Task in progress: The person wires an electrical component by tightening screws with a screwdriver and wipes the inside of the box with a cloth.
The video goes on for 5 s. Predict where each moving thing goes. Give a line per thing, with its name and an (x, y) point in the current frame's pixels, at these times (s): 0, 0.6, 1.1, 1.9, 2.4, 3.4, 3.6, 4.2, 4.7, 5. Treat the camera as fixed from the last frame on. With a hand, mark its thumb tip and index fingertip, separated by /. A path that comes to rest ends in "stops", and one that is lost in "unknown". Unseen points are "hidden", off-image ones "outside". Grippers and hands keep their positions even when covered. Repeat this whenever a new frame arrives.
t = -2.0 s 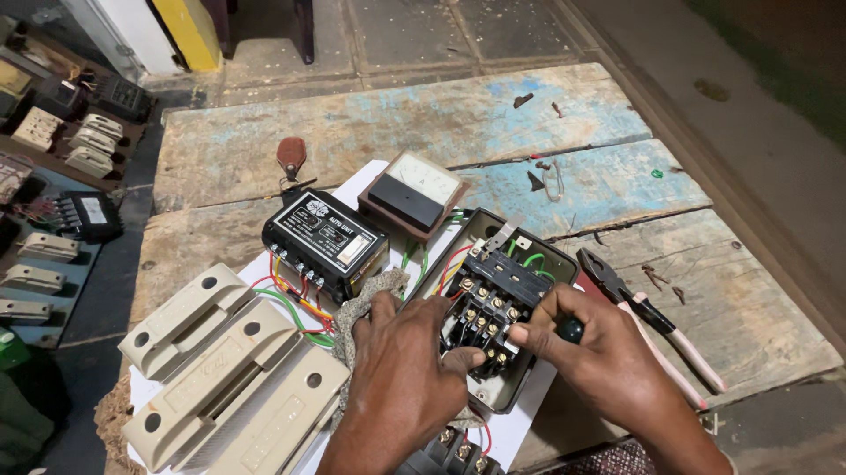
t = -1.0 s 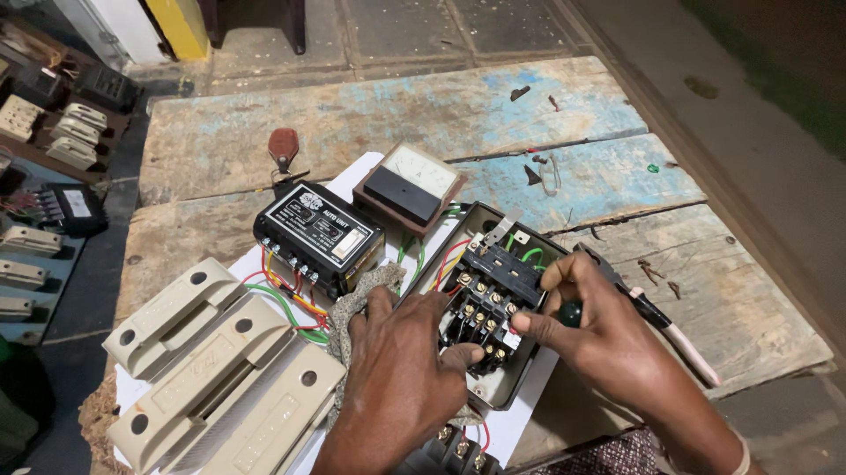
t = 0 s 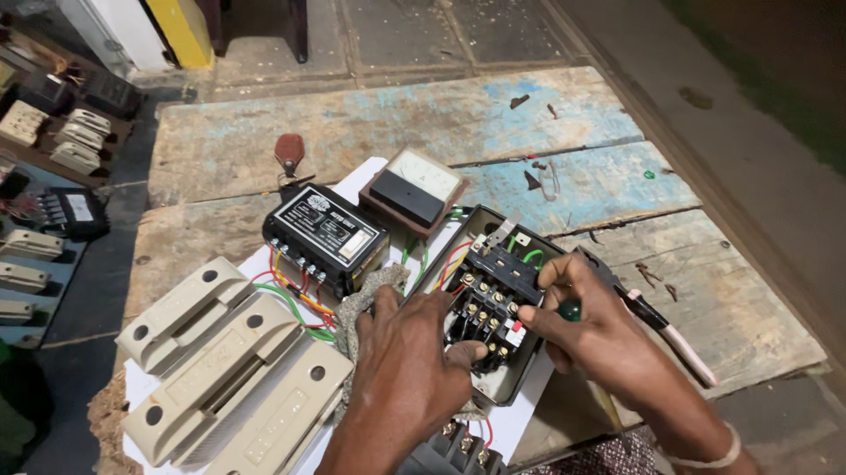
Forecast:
green-handled screwdriver with yellow shaft: (571, 313) (571, 313) (564, 313) (565, 344) (575, 342) (561, 332) stops
right hand: (517, 310)/(542, 291) (514, 315)/(535, 288) (527, 321)/(537, 286) (521, 334)/(526, 321) (525, 333)/(528, 321) (516, 335)/(529, 329) (516, 335)/(529, 332) (523, 338)/(538, 337) (520, 336)/(533, 336) (522, 328)/(526, 328)

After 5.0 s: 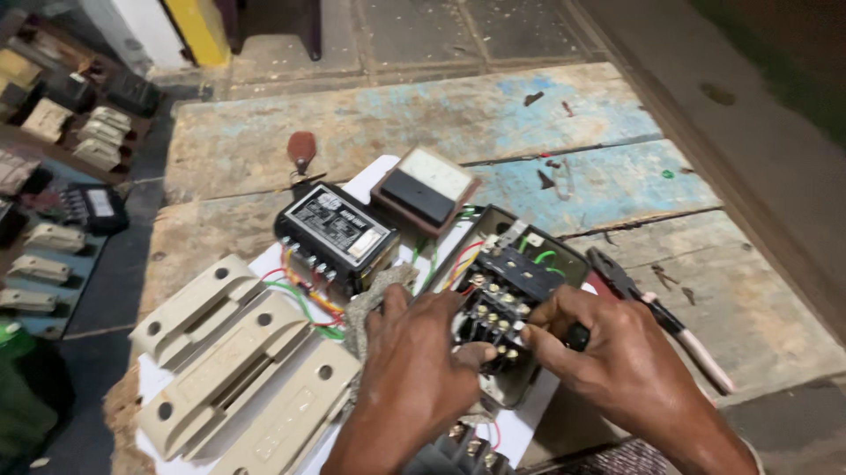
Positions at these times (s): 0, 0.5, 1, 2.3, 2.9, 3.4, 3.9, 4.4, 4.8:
green-handled screwdriver with yellow shaft: (576, 338) (578, 339) (581, 335) (609, 324) (573, 332) (568, 337) (570, 338) (612, 375) (581, 382)
left hand: (480, 355)/(457, 304) (486, 353)/(460, 298) (487, 353)/(460, 296) (485, 353)/(454, 299) (484, 350)/(457, 299) (484, 354)/(456, 298) (485, 354)/(456, 294) (503, 363)/(460, 295) (512, 364)/(467, 299)
right hand: (535, 328)/(539, 328) (528, 333)/(529, 318) (535, 325)/(538, 320) (547, 314)/(548, 317) (525, 327)/(532, 318) (527, 331)/(533, 331) (526, 332)/(537, 328) (571, 360)/(561, 338) (547, 359)/(540, 331)

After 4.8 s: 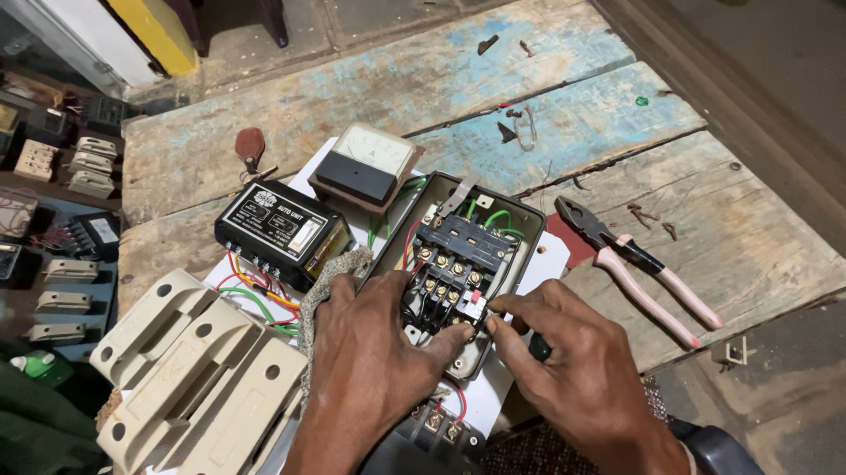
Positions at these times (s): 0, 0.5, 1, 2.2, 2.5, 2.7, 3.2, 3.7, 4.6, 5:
green-handled screwdriver with yellow shaft: (541, 347) (528, 343) (521, 339) (516, 344) (560, 295) (534, 294) (532, 286) (538, 282) (536, 297) (530, 339)
left hand: (462, 339)/(413, 279) (476, 337)/(405, 288) (474, 328)/(403, 279) (473, 330)/(405, 287) (478, 330)/(405, 282) (474, 330)/(406, 284) (475, 327)/(403, 285) (475, 328)/(403, 284) stops
right hand: (501, 329)/(495, 300) (492, 325)/(493, 303) (496, 328)/(494, 306) (493, 327)/(490, 308) (518, 286)/(514, 280) (488, 292)/(502, 303) (485, 285)/(506, 312) (497, 282)/(519, 314) (493, 293)/(505, 304) (498, 328)/(497, 303)

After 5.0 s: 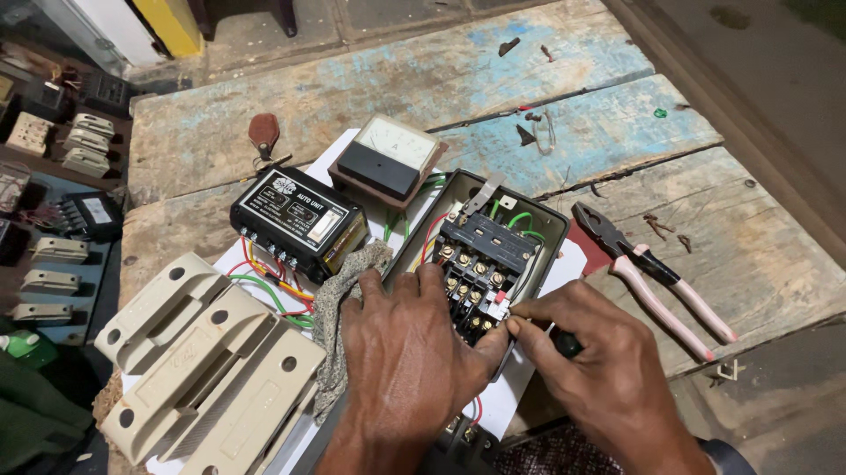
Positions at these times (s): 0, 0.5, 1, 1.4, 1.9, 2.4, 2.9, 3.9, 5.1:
green-handled screwdriver with yellow shaft: (567, 343) (559, 344) (556, 343) (551, 340) (756, 165) (652, 200) (657, 232) (668, 236) (668, 236)
grey speckled cloth: (332, 294) (332, 294) (332, 294) (332, 294) (332, 294) (332, 294) (332, 294) (481, 361) (606, 313)
left hand: (503, 334)/(429, 283) (503, 333)/(431, 283) (502, 332)/(431, 283) (499, 328)/(430, 280) (502, 337)/(435, 272) (488, 385)/(457, 318) (462, 385)/(422, 314) outside/(486, 449) (505, 427)/(472, 366)
right hand: (522, 330)/(520, 305) (516, 325)/(519, 307) (514, 325)/(517, 307) (517, 325)/(519, 313) outside (728, 190)/(733, 176) (673, 248)/(676, 228) (481, 452)/(496, 336) (650, 320)/(608, 258)

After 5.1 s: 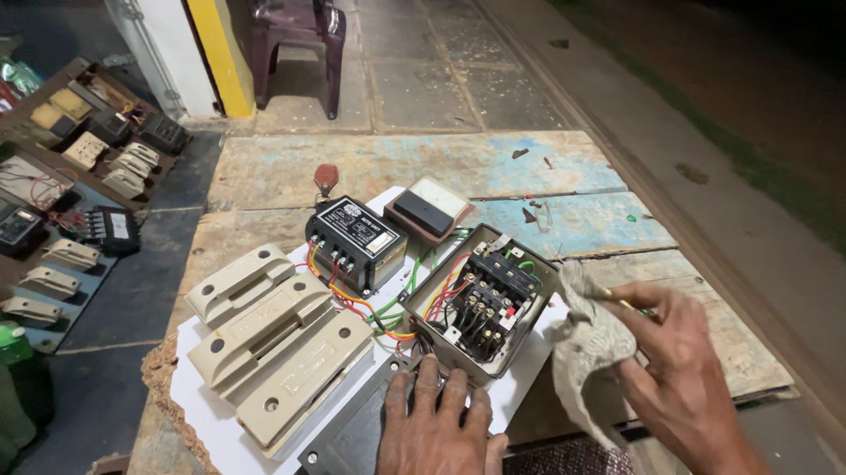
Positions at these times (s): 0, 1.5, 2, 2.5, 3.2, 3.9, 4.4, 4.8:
grey speckled cloth: (586, 350) (470, 332) (475, 319) (493, 376) (490, 348) (505, 309) (531, 310) (524, 322)
left hand: (499, 446)/(475, 391) (452, 363)/(448, 298) (455, 331)/(466, 300) (467, 380)/(473, 347) (457, 348)/(469, 317) (467, 348)/(467, 295) (478, 319)/(483, 271) (495, 242)/(493, 238)
right hand: (617, 356)/(589, 305) (487, 344)/(473, 298) (487, 339)/(484, 308) (509, 391)/(497, 342) (523, 365)/(502, 320) (539, 338)/(525, 286) (551, 316)/(552, 276) (531, 319)/(519, 277)

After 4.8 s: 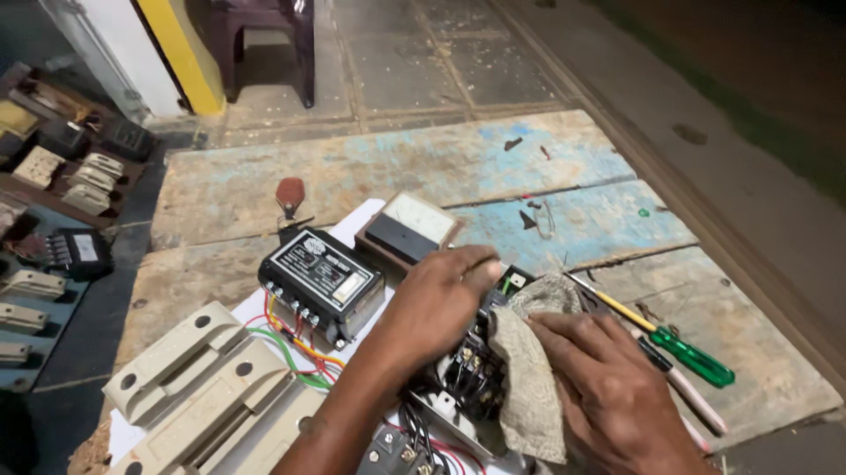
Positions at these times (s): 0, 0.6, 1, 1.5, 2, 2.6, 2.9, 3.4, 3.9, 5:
grey speckled cloth: (531, 369) (504, 369) (530, 384) (523, 355) (538, 358) (505, 368) (489, 380) (506, 360) (542, 370) (547, 383)
left hand: (488, 267)/(486, 256) (465, 227)/(489, 253) (458, 228)/(491, 250) (515, 273)/(500, 274) (512, 263)/(496, 281) (508, 257)/(495, 284) (506, 253)/(497, 282) (507, 254)/(492, 290) (495, 255)/(496, 280) (494, 265)/(493, 282)
right hand: (540, 367)/(523, 314) (526, 353)/(501, 311) (569, 363)/(545, 324) (517, 316)/(512, 294) (533, 329)/(526, 310) (523, 347)/(514, 321) (507, 342)/(497, 316) (528, 360)/(513, 331) (518, 296)/(519, 293) (509, 287)/(503, 266)

